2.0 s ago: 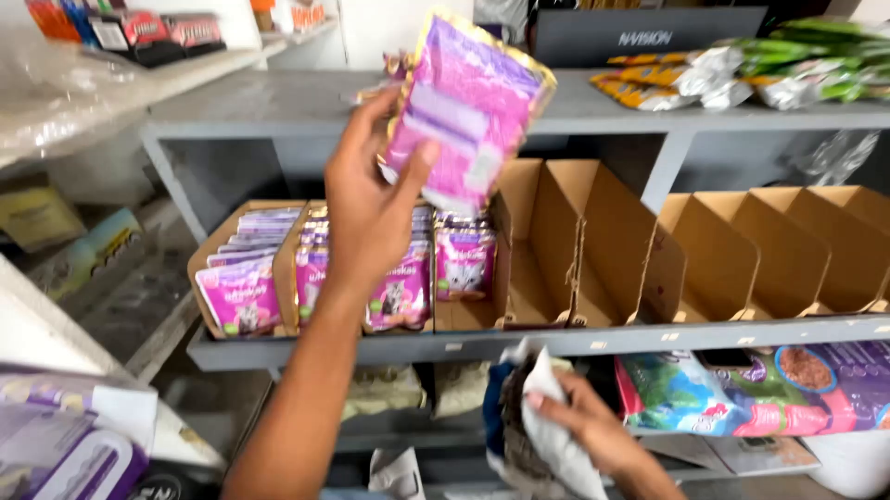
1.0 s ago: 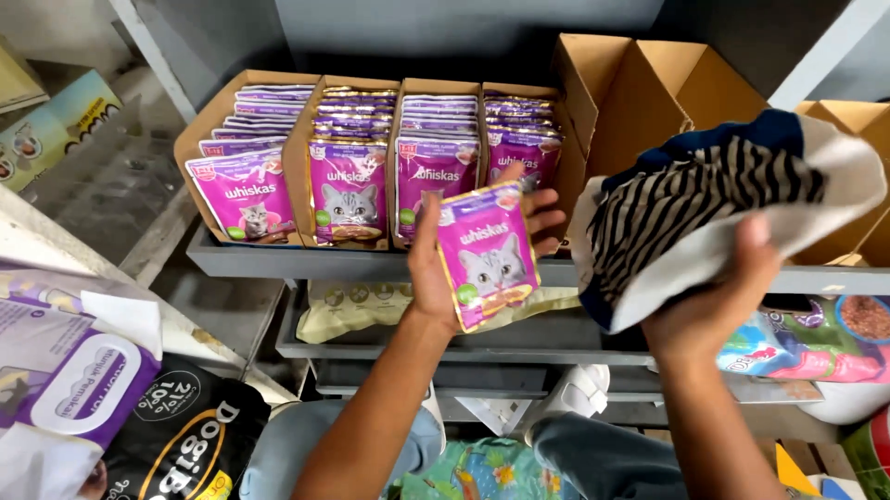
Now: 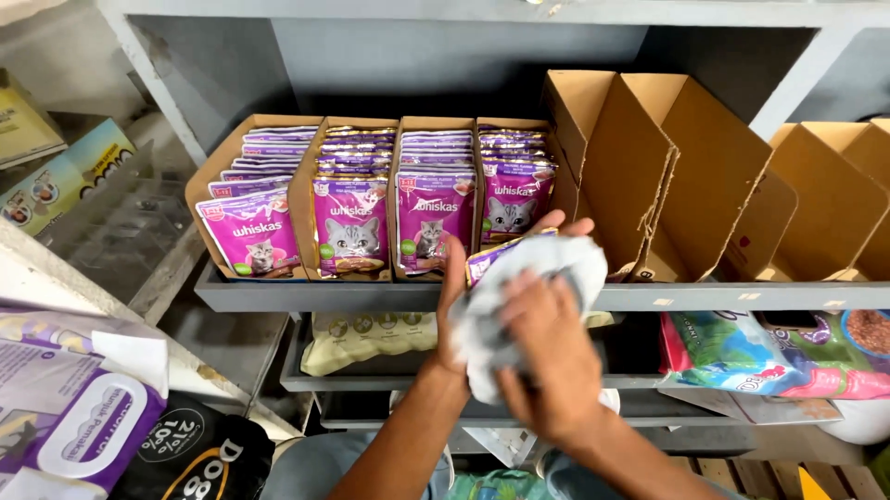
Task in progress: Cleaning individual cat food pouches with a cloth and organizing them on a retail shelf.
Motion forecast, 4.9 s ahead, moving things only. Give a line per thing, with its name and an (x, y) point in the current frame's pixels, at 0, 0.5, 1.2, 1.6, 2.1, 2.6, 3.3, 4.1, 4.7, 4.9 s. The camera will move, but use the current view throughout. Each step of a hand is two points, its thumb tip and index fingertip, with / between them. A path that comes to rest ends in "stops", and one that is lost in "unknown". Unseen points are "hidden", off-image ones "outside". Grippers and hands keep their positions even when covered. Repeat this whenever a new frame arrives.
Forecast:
purple Whiskas cat food pouch: (498, 264) (488, 278) (473, 299) (486, 272) (487, 264) (489, 256) (451, 267) (475, 248) (490, 258) (468, 259)
white and striped cleaning cloth: (521, 308) (507, 300) (518, 295) (490, 338) (498, 314) (482, 318) (475, 334) (475, 314) stops
left hand: (448, 236)/(559, 216) (457, 247)/(558, 224) (431, 239)/(521, 218) (417, 240)/(521, 205) (451, 261)/(548, 212) (438, 233)/(540, 210) (378, 229)/(472, 182) (420, 243)/(514, 203) (447, 267)/(525, 221) (410, 232)/(498, 188)
right hand: (497, 359)/(510, 306) (497, 335)/(492, 276) (508, 318)/(511, 258) (475, 377)/(476, 318) (487, 337)/(497, 273) (471, 360)/(475, 303) (481, 370)/(472, 317) (475, 337)/(470, 287) (483, 353)/(474, 297) (479, 359)/(468, 305)

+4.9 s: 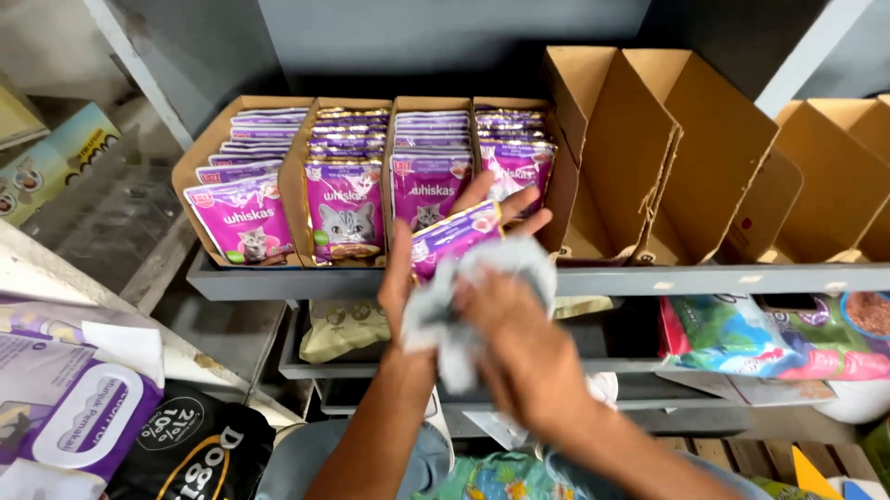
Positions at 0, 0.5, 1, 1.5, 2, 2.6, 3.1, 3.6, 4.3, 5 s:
purple Whiskas cat food pouch: (462, 247) (415, 253) (419, 263) (458, 286) (488, 238) (481, 248) (472, 256) (478, 244) (487, 230) (501, 244)
white and striped cleaning cloth: (473, 308) (459, 324) (450, 358) (491, 281) (481, 312) (517, 358) (633, 262) (508, 282) (506, 292) (492, 309)
left hand: (401, 220)/(492, 173) (331, 220)/(401, 177) (332, 241)/(398, 185) (430, 223)/(496, 218) (449, 234)/(511, 196) (414, 219)/(398, 164) (390, 231)/(472, 172) (460, 240)/(521, 206) (437, 236)/(502, 185) (446, 230)/(529, 212)
right hand: (474, 348)/(462, 294) (469, 361)/(459, 315) (458, 395)/(453, 341) (501, 288)/(497, 226) (476, 345)/(462, 294) (541, 299)/(534, 281) (661, 267)/(681, 206) (498, 341)/(489, 255) (486, 350)/(484, 274) (466, 379)/(471, 304)

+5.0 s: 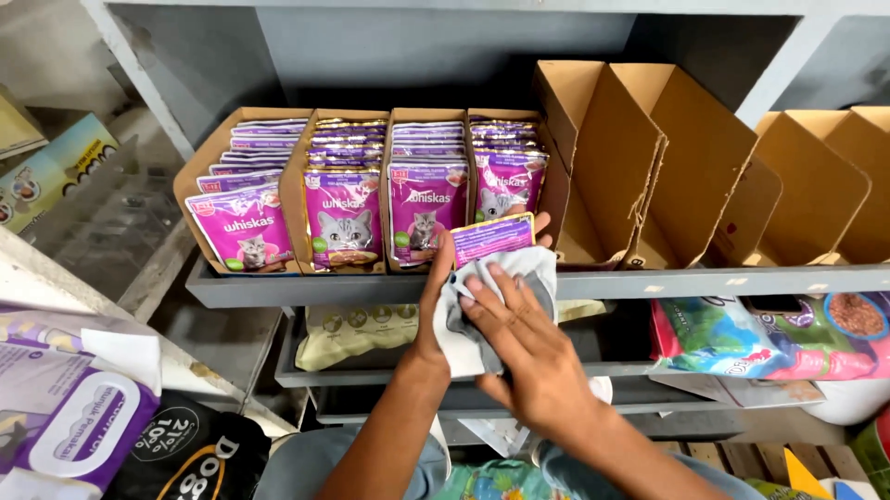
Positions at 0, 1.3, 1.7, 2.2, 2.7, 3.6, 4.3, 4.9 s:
purple Whiskas cat food pouch: (495, 244) (426, 239) (449, 264) (488, 245) (536, 260) (442, 267) (485, 312) (543, 119)
white and striped cleaning cloth: (487, 308) (480, 294) (544, 273) (509, 294) (568, 340) (466, 361) (495, 432) (531, 436)
left hand: (441, 231)/(523, 214) (349, 224)/(417, 164) (376, 233)/(446, 175) (438, 252)/(504, 202) (486, 259)/(474, 197) (409, 285)/(410, 235) (468, 319)/(489, 276) (506, 127)/(517, 85)
right hand: (461, 376)/(466, 303) (488, 341)/(463, 287) (557, 310)/(549, 253) (516, 333)/(499, 286) (559, 296)/(570, 296) (458, 346)/(463, 341) (518, 442)/(494, 416) (554, 445)/(532, 414)

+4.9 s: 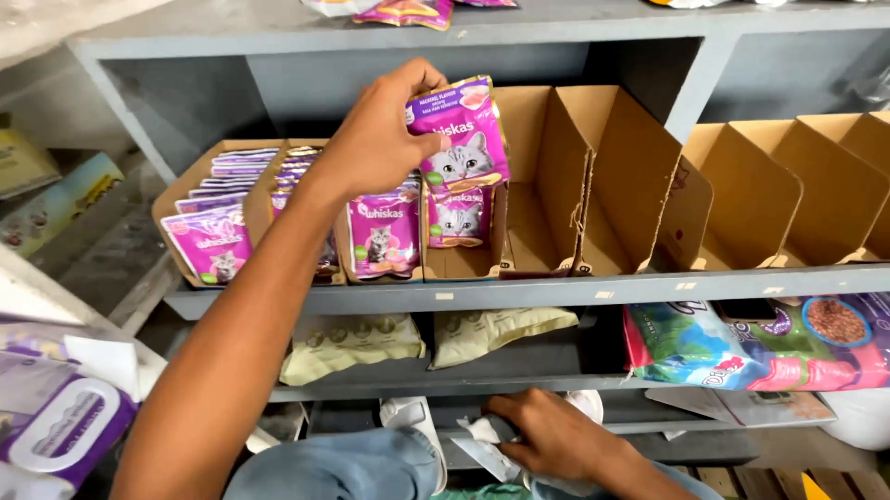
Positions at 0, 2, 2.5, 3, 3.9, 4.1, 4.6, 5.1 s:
purple Whiskas cat food pouch: (458, 135) (453, 196) stops
purple Whiskas cat food pouch: hidden outside outside (437, 44) (400, 254) (411, 259) hidden hidden
white and striped cleaning cloth: (487, 439) hidden hidden (519, 427) (663, 391) (701, 305) (443, 288) (465, 276)
left hand: (436, 144)/(440, 107) outside outside unknown

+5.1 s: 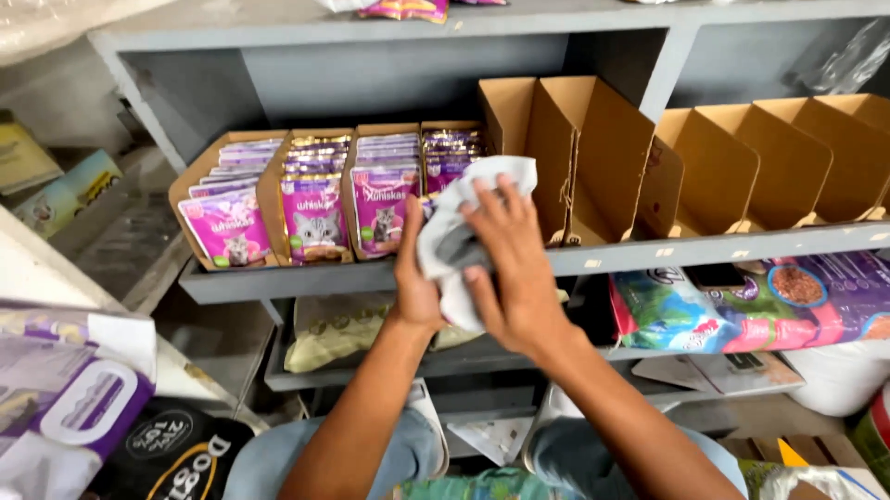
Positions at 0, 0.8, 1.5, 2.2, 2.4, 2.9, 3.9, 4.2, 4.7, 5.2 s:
purple Whiskas cat food pouch: hidden (438, 144) (444, 140) (457, 148) (457, 146) (455, 143) (429, 150) (442, 148) (401, 151) (400, 151)
white and striped cleaning cloth: (466, 239) (446, 217) (445, 202) (429, 222) (460, 196) (440, 211) (414, 232) (437, 212) (429, 211) (424, 226)
left hand: (415, 207)/(462, 187) (422, 135)/(510, 124) (405, 151)/(456, 124) (410, 137)/(502, 116) (416, 140)/(514, 125) (409, 144)/(512, 121) (386, 135)/(465, 96) (408, 141)/(481, 99) (342, 129)/(427, 81) (348, 125)/(425, 80)
right hand: (466, 276)/(456, 213) (436, 270)/(420, 203) (453, 230)/(446, 189) (430, 253)/(426, 204) (446, 232)/(446, 186) (437, 253)/(431, 205) (416, 265)/(408, 218) (438, 251)/(428, 207) (442, 241)/(430, 196) (433, 263)/(414, 223)

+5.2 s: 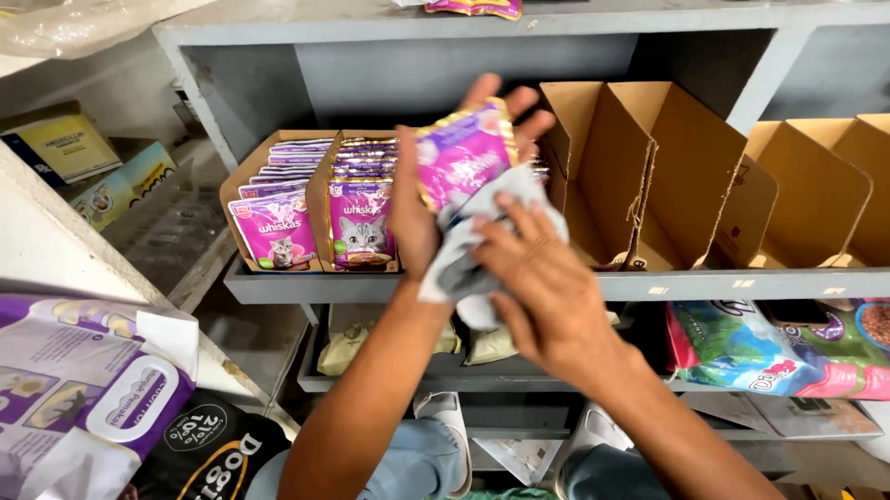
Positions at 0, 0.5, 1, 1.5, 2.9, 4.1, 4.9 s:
purple Whiskas cat food pouch: (466, 164) (434, 162) (432, 169) (465, 189) hidden (472, 180) (479, 179)
white and striped cleaning cloth: (487, 247) (488, 238) (483, 262) (550, 239) (523, 216) (488, 264) (645, 196)
left hand: (407, 133)/(495, 81) (348, 137)/(440, 62) (348, 142)/(436, 65) (400, 147)/(478, 75) (484, 179)/(537, 135) (456, 157)/(483, 111) (470, 149)/(492, 85)
right hand: (495, 288)/(477, 244) (501, 276)/(485, 232) (496, 284)/(487, 237) (553, 259)/(567, 196) (522, 252)/(511, 196) (495, 270)/(491, 206) (696, 180)/(672, 150)

